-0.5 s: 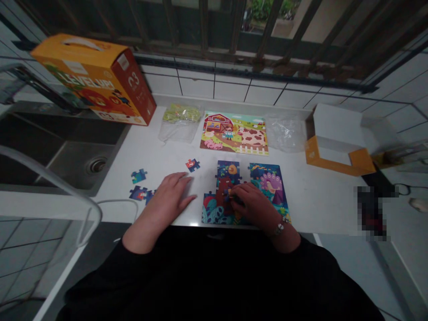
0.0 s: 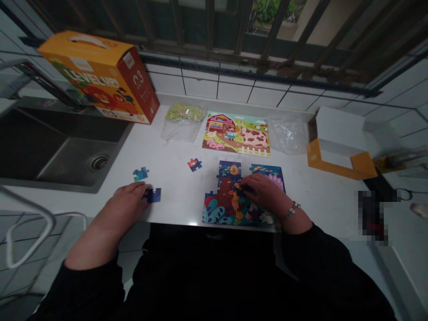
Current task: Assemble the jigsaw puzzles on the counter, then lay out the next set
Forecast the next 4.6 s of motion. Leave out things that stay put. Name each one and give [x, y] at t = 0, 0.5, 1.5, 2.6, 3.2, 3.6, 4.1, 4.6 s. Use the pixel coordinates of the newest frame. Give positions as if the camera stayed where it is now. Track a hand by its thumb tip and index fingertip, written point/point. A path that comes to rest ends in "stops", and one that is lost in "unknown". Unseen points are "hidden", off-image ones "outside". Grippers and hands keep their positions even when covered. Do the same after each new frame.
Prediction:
blue puzzle piece with orange stripes: [240, 186] [249, 178] [247, 179] hidden [246, 178] stops
dark blue corner puzzle piece: [154, 194] [164, 190] [193, 190] [198, 189] [208, 191] [216, 192] [221, 187] [212, 161]
left hand: [144, 201]/[149, 188] [156, 195]/[162, 186] [182, 199]/[182, 185] [192, 194]/[195, 183] [203, 190]/[206, 178] [212, 189]/[212, 181] [207, 186]/[207, 177] [197, 185]/[198, 172]
right hand: [245, 192]/[239, 188] [252, 184]/[248, 174] [246, 181]/[243, 179] [238, 190]/[232, 183] [212, 197]/[209, 184] [218, 191]/[223, 198] [224, 186]/[227, 186] [217, 161]/[215, 158]

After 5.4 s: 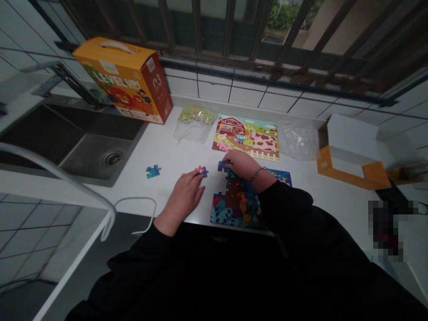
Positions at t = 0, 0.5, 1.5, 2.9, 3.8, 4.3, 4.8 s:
blue puzzle piece with red figure: [201, 172] [207, 174] [221, 185] [220, 185] [220, 181] stops
teal puzzle piece: [153, 171] [153, 171] [153, 171] [153, 171] [157, 172] [159, 172] [165, 176]
purple puzzle piece: [185, 189] [185, 189] [185, 189] [193, 190] [224, 174] [222, 176] [219, 176]
left hand: [202, 187]/[205, 175] [205, 179]/[210, 169] [218, 193]/[223, 191] [190, 194]/[193, 185] [172, 175]/[167, 165] [161, 177]/[159, 168] [172, 178]/[162, 170]
right hand: [226, 165]/[224, 165] [238, 173]/[234, 169] [229, 193]/[225, 192] [227, 194]/[224, 193] [224, 175]/[223, 170] [220, 179]/[219, 174] [221, 183]/[218, 181]

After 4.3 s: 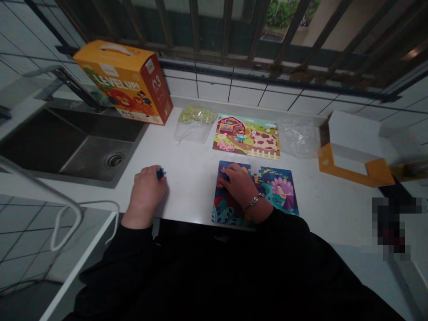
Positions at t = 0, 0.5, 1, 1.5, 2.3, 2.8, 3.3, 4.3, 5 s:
teal puzzle piece: [160, 173] [166, 177] [172, 179] [178, 179] [233, 178] [264, 168] [308, 159] [289, 196] [279, 193]
left hand: [162, 178]/[160, 168] [173, 179]/[164, 170] [178, 183]/[174, 181] [177, 184]/[172, 178] [225, 189]/[224, 184] [233, 201]/[237, 200] [233, 200]/[236, 199] [231, 220]/[240, 202] [225, 213]/[228, 200]
right hand: [221, 179]/[219, 173] [222, 183]/[219, 180] [217, 187]/[213, 182] [218, 191]/[214, 188] [237, 182]/[236, 175] [263, 173]/[261, 162] [305, 163]/[306, 153] [292, 194]/[289, 191] [282, 195]/[278, 188]

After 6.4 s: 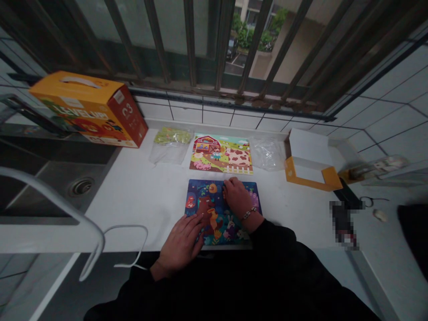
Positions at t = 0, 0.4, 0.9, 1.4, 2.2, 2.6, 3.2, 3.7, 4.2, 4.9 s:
dark blue animal jigsaw puzzle: [223, 211] [223, 211] [223, 211] [230, 217] [230, 215] [231, 216] [254, 206] [267, 208] [265, 174] [254, 160]
farm jigsaw puzzle: [221, 153] [221, 153] [221, 153] [220, 156] [195, 153] stops
crumpled empty clear plastic bag: [268, 153] [268, 153] [268, 153] [268, 153] [268, 153] [268, 153] [270, 155] [281, 157] [279, 157] [267, 160]
left hand: [201, 235]/[206, 225] [206, 240]/[210, 220] [208, 240]/[216, 218] [217, 244]/[224, 219] [217, 245]/[223, 219] [217, 244]/[224, 218] [244, 232]/[245, 208] [254, 231]/[259, 213] [256, 192]/[257, 181] [220, 174]/[220, 170]
right hand: [225, 187]/[223, 185] [222, 199]/[222, 184] [247, 187]/[246, 178] [233, 174]/[237, 162] [211, 171]/[211, 159] [209, 171]/[210, 159] [285, 169]/[284, 166] [307, 169]/[305, 165] [304, 169]/[302, 166] [288, 173]/[286, 168]

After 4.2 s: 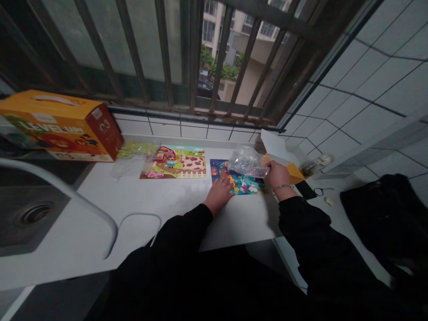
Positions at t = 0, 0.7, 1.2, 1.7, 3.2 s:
dark blue animal jigsaw puzzle: [237, 177] [226, 164] stops
crumpled empty clear plastic bag: [249, 162] [240, 166] stops
clear plastic zip bag: [134, 160] [134, 160] [137, 164] [140, 169] [185, 213]
stack of yellow-green puzzle pieces: [137, 150] [137, 150] [135, 159] [131, 172] [177, 206]
left hand: [233, 195]/[233, 185] [199, 180]/[199, 177] unknown
right hand: [268, 170]/[267, 168] [257, 175]/[256, 171] [237, 199]/[235, 190] [230, 195]/[231, 185] [193, 221]/[190, 199]

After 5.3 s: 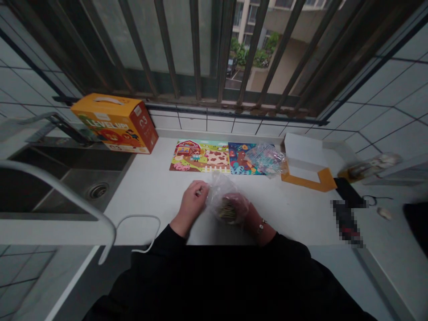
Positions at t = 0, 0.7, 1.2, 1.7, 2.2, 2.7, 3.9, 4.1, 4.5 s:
clear plastic zip bag: [226, 200] [189, 143] stops
stack of yellow-green puzzle pieces: [227, 210] [224, 202] [224, 201] [225, 196] [228, 194] [225, 193] [222, 198] stops
green and yellow puzzle piece: hidden hidden hidden hidden hidden [253, 190] [286, 195] stops
yellow-green puzzle piece: hidden hidden hidden hidden hidden hidden [250, 201] [256, 204] [264, 208]
pale blue and yellow puzzle piece: hidden hidden hidden hidden hidden hidden [209, 183] [198, 183] [187, 184]
left hand: [207, 187]/[207, 187] [222, 204]/[219, 185] [226, 216]/[223, 190] [227, 205]/[225, 188] [231, 205]/[227, 184] [227, 200]/[226, 184] [211, 197]/[211, 187] [200, 195]/[198, 189] [198, 194]/[197, 185]
right hand: [221, 212]/[221, 202] [216, 213]/[222, 195] [220, 213]/[226, 190] [227, 197]/[229, 192] [233, 189]/[233, 182] [257, 187]/[259, 184] [244, 214]/[241, 206] [253, 210]/[252, 204] [261, 210]/[261, 206]

